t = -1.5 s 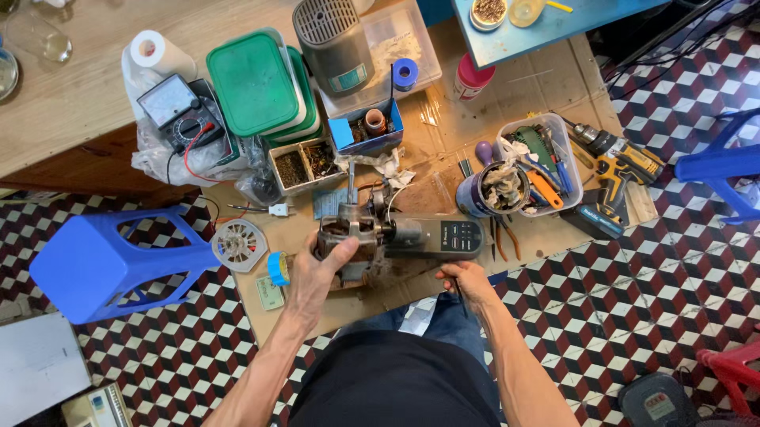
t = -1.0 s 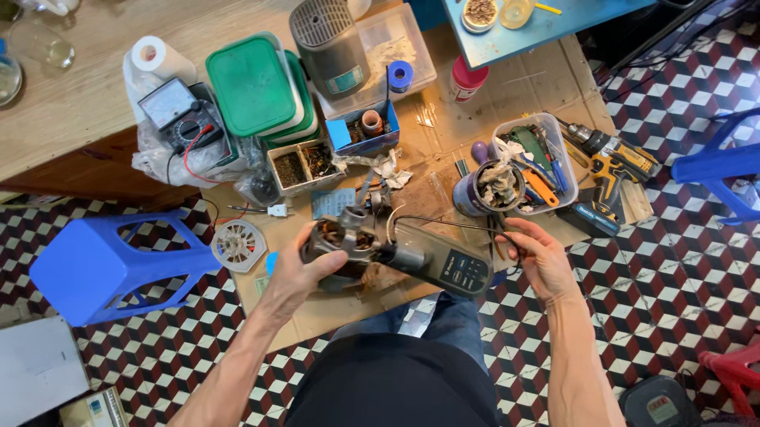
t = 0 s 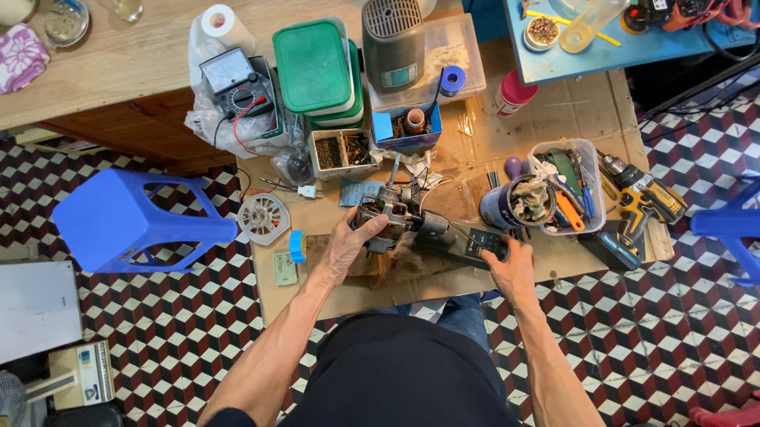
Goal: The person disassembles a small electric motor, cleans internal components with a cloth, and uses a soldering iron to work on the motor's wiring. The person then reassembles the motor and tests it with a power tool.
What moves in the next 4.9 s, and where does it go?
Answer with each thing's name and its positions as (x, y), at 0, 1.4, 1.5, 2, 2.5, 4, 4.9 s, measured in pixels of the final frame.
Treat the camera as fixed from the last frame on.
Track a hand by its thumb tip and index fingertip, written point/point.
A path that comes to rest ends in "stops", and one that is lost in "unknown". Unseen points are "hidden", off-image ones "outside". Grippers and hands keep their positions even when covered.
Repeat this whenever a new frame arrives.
fan motor with gray control base: (427, 228) (478, 263) (493, 262) (441, 258) (398, 281) (460, 190) (482, 190)
purple tin can holding rags: (519, 203) (519, 203) (519, 203) (518, 204) (462, 210) hidden (417, 216)
crumpled white cloth: (416, 168) (416, 168) (416, 168) (416, 168) (416, 168) (416, 168) (403, 193)
black power cord with white plug end: hidden (554, 284) (571, 288) (572, 230) (572, 230) (572, 230) (597, 242)
left hand: (382, 221)/(379, 211) (402, 241)/(406, 238) (413, 239)/(415, 232) (348, 256)/(364, 252) (300, 300)/(316, 294) (334, 228)/(360, 217) (414, 199)/(411, 188)
right hand: (476, 244)/(503, 224) (575, 276)/(578, 281) (594, 279)/(596, 286) (520, 217)/(528, 241) (481, 220)/(491, 244) (539, 152)/(558, 181) (640, 274)/(639, 266)

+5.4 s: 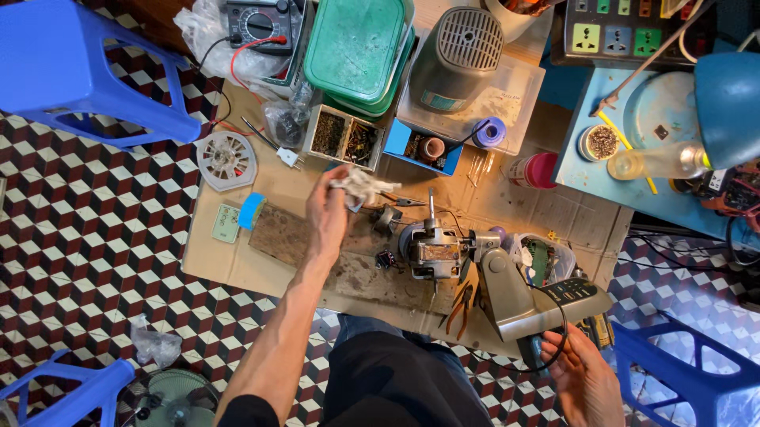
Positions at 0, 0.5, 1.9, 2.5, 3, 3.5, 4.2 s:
crumpled white cloth: (360, 186) (412, 254) (483, 285) (468, 283) (648, 423) (424, 346) hidden
black power cord with white plug end: (560, 338) (562, 345) outside outside outside (473, 369) (524, 212)
left hand: (336, 184)/(349, 180) (395, 207)/(405, 192) (463, 216)/(473, 229) (472, 218)/(466, 233) outside (405, 252)/(413, 250) (548, 22)/outside
right hand: (579, 336)/(563, 325) (533, 281)/(516, 273) (719, 423)/(675, 393) unknown

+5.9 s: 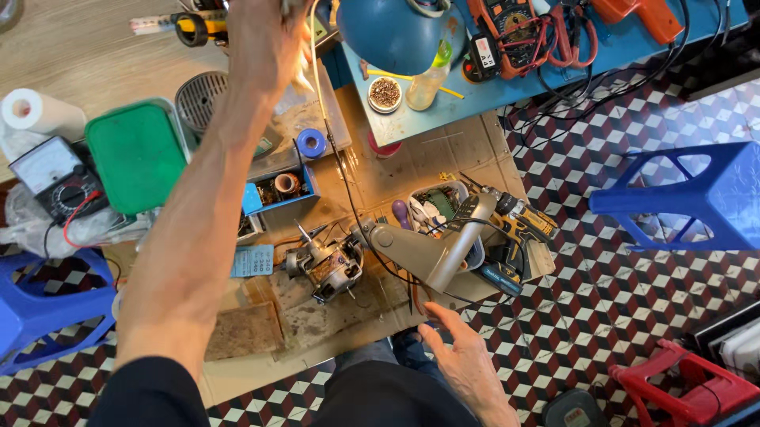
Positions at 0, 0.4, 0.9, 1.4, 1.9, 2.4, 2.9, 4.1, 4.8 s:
fan motor with gray control base: (386, 243) (386, 243) (386, 243) (386, 243) (386, 243) (386, 243) (409, 221) (409, 241) (408, 242)
crumpled white cloth: (299, 74) (354, 232) (322, 275) (296, 310) (326, 295) (355, 279) (385, 263) (384, 209) (396, 223)
black power cord with white plug end: (338, 160) (370, 137) stops
left hand: (311, 2)/(309, 14) (353, 247)/(392, 230) (239, 285)/(239, 248) (216, 289)/(280, 249) (198, 294)/(265, 248) (282, 280)/(298, 264) (369, 256)/(356, 240) (365, 287)/(349, 258) (365, 284)/(350, 257)
right hand: (424, 328)/(428, 304) (376, 263)/(367, 232) (283, 291)/(268, 280) (330, 253)/(332, 280) (272, 283)/(275, 250) (301, 286)/(285, 273) (403, 256)/(411, 240) (391, 209)/(394, 201) (413, 228)/(415, 216)

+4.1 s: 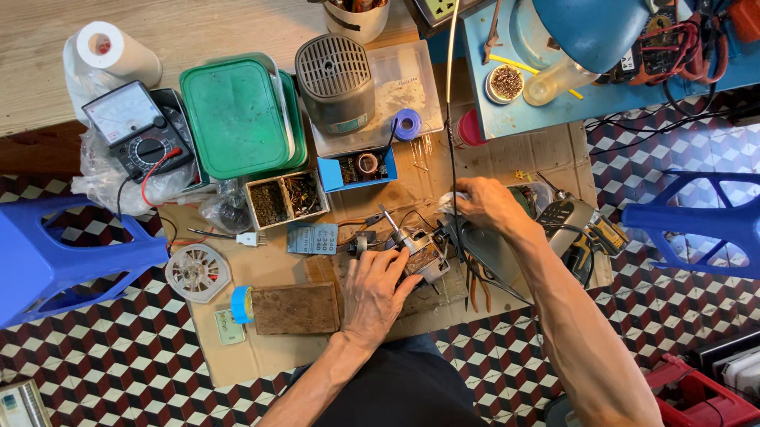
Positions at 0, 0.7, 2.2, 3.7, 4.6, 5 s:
fan motor with gray control base: (473, 241) (476, 243) (488, 234) stops
crumpled white cloth: (450, 204) (470, 222) (507, 301) (357, 270) stops
small pale green remote control: (229, 326) (229, 326) (210, 310) (455, 364) (495, 287) (490, 273)
left hand: (419, 281)/(405, 250) (420, 279)/(407, 249) (262, 291)/(219, 281) (414, 325)/(389, 259) (343, 302)/(313, 254) (340, 296)/(309, 251)
right hand: (445, 203)/(446, 195) (471, 226)/(474, 214) (513, 297)/(521, 291) (446, 284)/(433, 261) (477, 256)/(473, 234) (491, 236)/(472, 225)

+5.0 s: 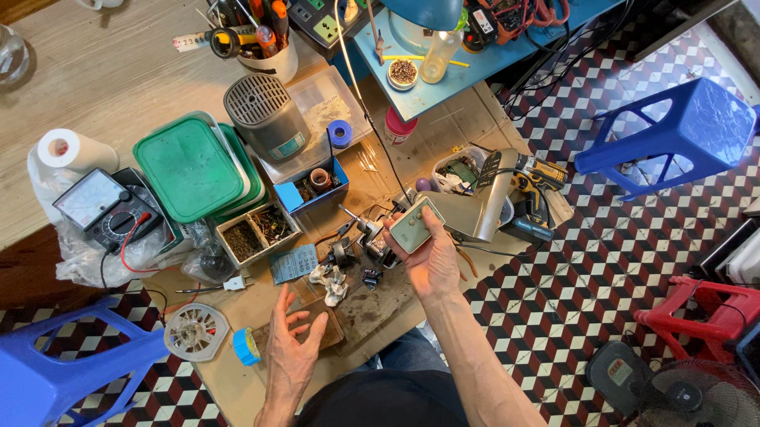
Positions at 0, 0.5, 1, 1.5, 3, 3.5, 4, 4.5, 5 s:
crumpled white cloth: (330, 283) (330, 283) (330, 283) (330, 283) (330, 283) (307, 277) (292, 283) stops
small pale green remote control: (416, 225) (451, 217) (450, 192) (488, 173) (430, 154) (398, 310) (420, 357) (352, 362) (246, 388)
left hand: (323, 317)/(283, 286) (319, 314)/(280, 287) (322, 321)/(287, 295) (319, 330)/(295, 309) (314, 331)/(296, 317) (333, 299)/(321, 279) (353, 315)/(344, 291) (394, 341)/(361, 285) (293, 346)/(253, 347)
right hand: (430, 211)/(414, 210) (455, 209)/(443, 208) (455, 188)/(442, 187) (494, 196)/(498, 196) (472, 182)/(481, 177) (435, 312)/(430, 314) (443, 327)/(429, 325) (390, 289)/(371, 302) (383, 288)/(375, 293)

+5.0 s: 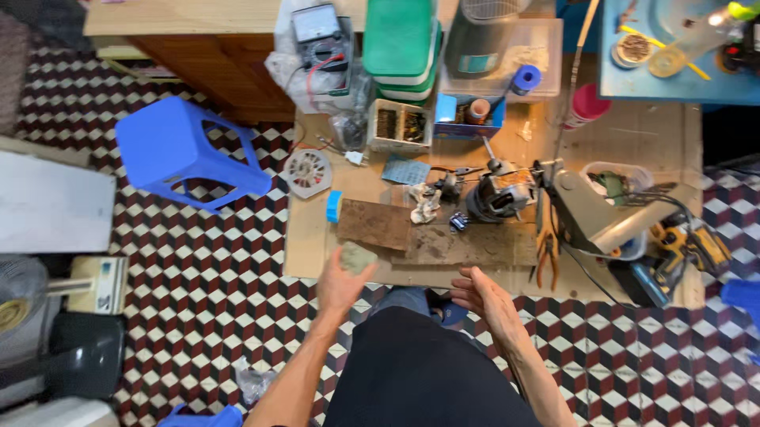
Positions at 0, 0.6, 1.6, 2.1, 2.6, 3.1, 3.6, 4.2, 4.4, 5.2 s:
fan motor with gray control base: (565, 192) (565, 192) (565, 192) (572, 198) (545, 207) (539, 210) (521, 202) (526, 202) (539, 202) (563, 198)
small pale green remote control: (356, 257) (347, 257) (332, 245) stops
black power cord with white plug end: (571, 89) (571, 89) (571, 89) (571, 89) (593, 101) outside (670, 94) stops
left hand: (376, 266)/(345, 245) (355, 263)/(322, 243) (452, 255)/(447, 239) (465, 220)/(458, 216) (446, 228)/(435, 221) (439, 221)/(428, 213) (443, 213)/(431, 213) (467, 220)/(435, 209) (480, 233)/(434, 199) (499, 237)/(460, 168)
right hand: (481, 273)/(465, 274) (566, 344)/(544, 345) (551, 337)/(531, 337) (565, 212)/(580, 192) (532, 207)/(532, 211) outside (516, 215)/(537, 180) (515, 216)/(532, 186) (524, 219)/(544, 190) (533, 207)/(569, 176)

